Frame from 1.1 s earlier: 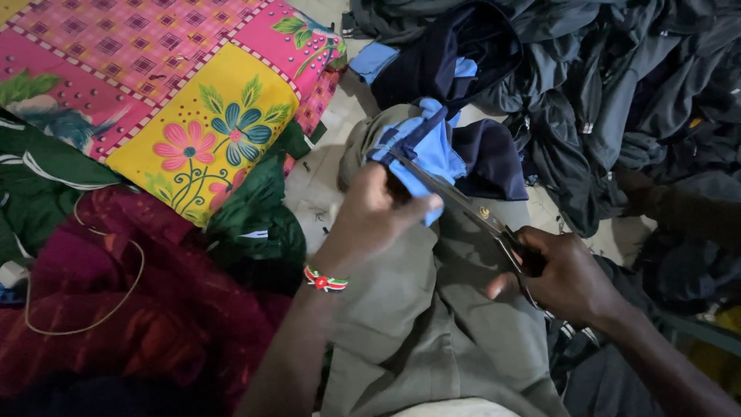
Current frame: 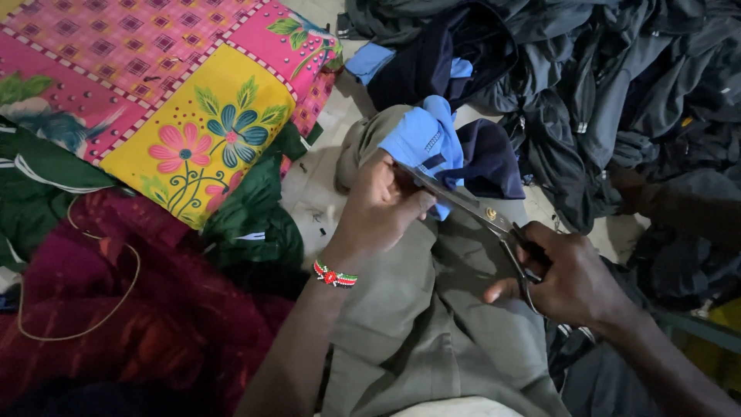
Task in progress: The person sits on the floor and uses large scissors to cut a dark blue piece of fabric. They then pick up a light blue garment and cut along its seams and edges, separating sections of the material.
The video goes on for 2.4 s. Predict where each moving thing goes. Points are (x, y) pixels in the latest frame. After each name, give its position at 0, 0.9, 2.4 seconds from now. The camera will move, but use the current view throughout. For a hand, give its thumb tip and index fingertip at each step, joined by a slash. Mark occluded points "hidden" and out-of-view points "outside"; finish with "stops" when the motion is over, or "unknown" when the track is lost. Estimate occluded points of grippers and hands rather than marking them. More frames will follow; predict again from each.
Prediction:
large metal scissors: (486, 215) (502, 223) (498, 213)
light blue and navy garment: (438, 147) (451, 146) (458, 146)
left hand: (438, 193)/(432, 159) (444, 188)/(441, 170) (469, 204)/(450, 200)
right hand: (488, 295)/(530, 269) (504, 298)/(544, 278) (504, 284)/(541, 265)

